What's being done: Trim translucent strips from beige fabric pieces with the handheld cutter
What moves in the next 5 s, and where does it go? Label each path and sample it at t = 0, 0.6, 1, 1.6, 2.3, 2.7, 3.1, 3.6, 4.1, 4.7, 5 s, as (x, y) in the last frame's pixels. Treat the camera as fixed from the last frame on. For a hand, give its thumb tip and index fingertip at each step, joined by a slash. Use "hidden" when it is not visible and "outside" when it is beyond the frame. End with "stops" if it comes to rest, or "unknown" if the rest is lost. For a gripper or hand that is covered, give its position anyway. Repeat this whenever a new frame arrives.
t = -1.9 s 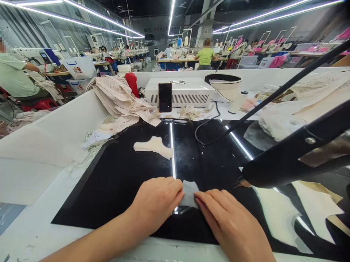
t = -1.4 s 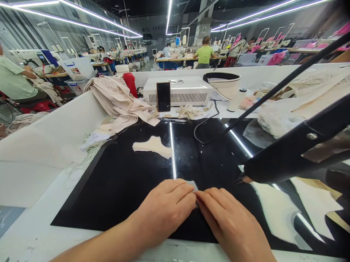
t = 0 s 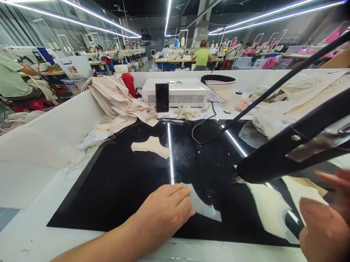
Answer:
black handheld cutter: (304, 145) (284, 131) (259, 133) (248, 134) (243, 132) (255, 129) (344, 164) outside (341, 169) outside (332, 157)
translucent fabric piece: (193, 199) (193, 201) (193, 201) (193, 202) (193, 202) (193, 201) (192, 201) (195, 201) (190, 198) (191, 200) (186, 199)
left hand: (195, 211)/(188, 207) (195, 212)/(190, 208) (195, 211)/(188, 208) (195, 210)/(189, 208) (195, 210)/(190, 206) (195, 211)/(191, 205) (193, 214)/(192, 205) (202, 225)/(203, 211) (212, 239)/(211, 215) (209, 234)/(213, 214) (173, 205)/(180, 190)

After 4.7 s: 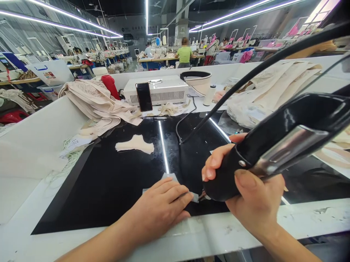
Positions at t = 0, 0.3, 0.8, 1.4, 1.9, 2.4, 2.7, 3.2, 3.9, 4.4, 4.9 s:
black handheld cutter: (276, 144) (258, 133) (186, 133) (176, 138) (178, 141) (169, 138) (171, 138) (171, 139) (170, 144) (169, 145) (168, 148)
translucent fabric piece: (174, 188) (169, 188) (161, 190) (162, 194) (160, 197) (160, 196) (160, 197) (161, 197) (161, 200) stops
left hand: (190, 213)/(193, 197) (158, 196)/(164, 181) (151, 197)/(153, 188) (149, 198)/(151, 199) (141, 206)/(148, 197) (142, 211)/(149, 202) (144, 208)/(149, 196) (149, 201)/(150, 201) (141, 215)/(149, 206) (142, 217)/(150, 207) (140, 210)/(148, 202)
right hand: (233, 168)/(234, 141) (214, 168)/(222, 131) (154, 161)/(169, 142) (145, 164)/(161, 149) (146, 169)/(162, 150) (140, 165)/(155, 139) (140, 168)/(156, 140) (138, 168)/(156, 142) (138, 173)/(154, 145) (138, 171)/(151, 147) (135, 178)/(150, 151)

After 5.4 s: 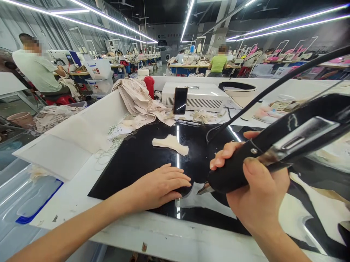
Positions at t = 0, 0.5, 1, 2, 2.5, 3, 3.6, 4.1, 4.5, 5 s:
black handheld cutter: (284, 143) (271, 150) (289, 162) (276, 145) (300, 165) (298, 151) (284, 148) (290, 151) (291, 158) (278, 159)
translucent fabric piece: (198, 197) (199, 200) (201, 196) (203, 199) (203, 198) (207, 199) (206, 200) (206, 201) (205, 202) (200, 205)
left hand: (181, 198)/(193, 188) (188, 212)/(201, 189) (190, 212)/(204, 183) (193, 220)/(204, 189) (193, 221)/(205, 192) (191, 222)/(203, 210) (191, 221)/(202, 213) (190, 220)/(202, 207) (189, 221)/(202, 200) (190, 224)/(207, 193)
right hand: (242, 155)/(248, 136) (230, 168)/(235, 145) (253, 176)/(254, 150) (235, 157)/(243, 139) (261, 174)/(263, 151) (252, 162)/(258, 142) (239, 161)/(246, 143) (246, 163)/(252, 141) (254, 167)/(255, 144) (235, 177)/(238, 152)

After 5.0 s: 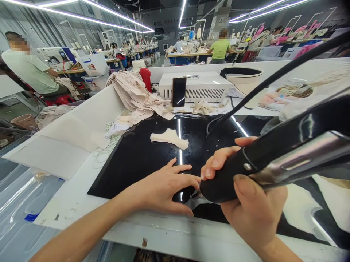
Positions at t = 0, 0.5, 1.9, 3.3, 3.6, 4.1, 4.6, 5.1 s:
black handheld cutter: (287, 151) (277, 159) (309, 128) (317, 150) (325, 157) (324, 160) (325, 162) (332, 141)
translucent fabric piece: (201, 199) (195, 202) (196, 184) (197, 184) (197, 183) (196, 183) (198, 183) (199, 181)
left hand: (191, 218)/(208, 187) (193, 218)/(205, 190) (202, 207)/(205, 178) (202, 214)/(206, 178) (201, 213)/(206, 176) (199, 211)/(207, 177) (201, 212)/(208, 177) (195, 188)/(196, 191)
right hand: (236, 173)/(240, 144) (228, 175)/(232, 148) (243, 142)/(263, 131) (256, 166)/(267, 142) (266, 170)/(275, 145) (268, 172)/(275, 146) (266, 174)/(274, 150) (273, 145)/(299, 133)

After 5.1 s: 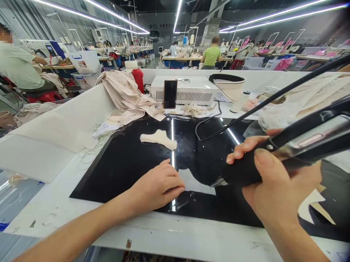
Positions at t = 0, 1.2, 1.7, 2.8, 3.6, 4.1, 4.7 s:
black handheld cutter: (295, 142) (278, 140) (275, 147) (271, 152) (295, 147) (305, 148) (325, 150)
translucent fabric piece: (187, 181) (191, 184) (190, 184) (187, 188) (184, 188) stops
left hand: (183, 188)/(184, 191) (182, 196)/(192, 193) (181, 202)/(192, 195) (180, 213)/(187, 197) (189, 211)/(198, 192) (189, 209)/(199, 193) (186, 206)/(196, 193)
right hand: (250, 146)/(271, 135) (231, 152)/(249, 135) (227, 160)/(241, 142) (225, 172)/(235, 147) (244, 161)/(260, 142) (248, 158)/(269, 141) (264, 155)/(288, 140)

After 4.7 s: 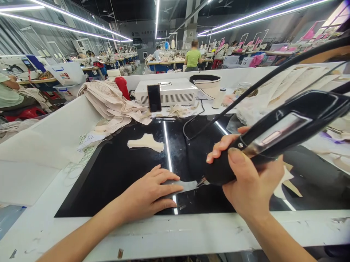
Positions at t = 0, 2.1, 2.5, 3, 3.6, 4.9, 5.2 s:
black handheld cutter: (273, 135) (267, 115) stops
translucent fabric piece: (174, 186) (152, 169) (148, 145) (148, 141) stops
right hand: (225, 147)/(242, 131) (161, 164)/(161, 167) (158, 145)/(156, 147) (152, 140)/(154, 138) (147, 156)/(146, 154) (243, 187)/(242, 193) (244, 187)/(239, 194)

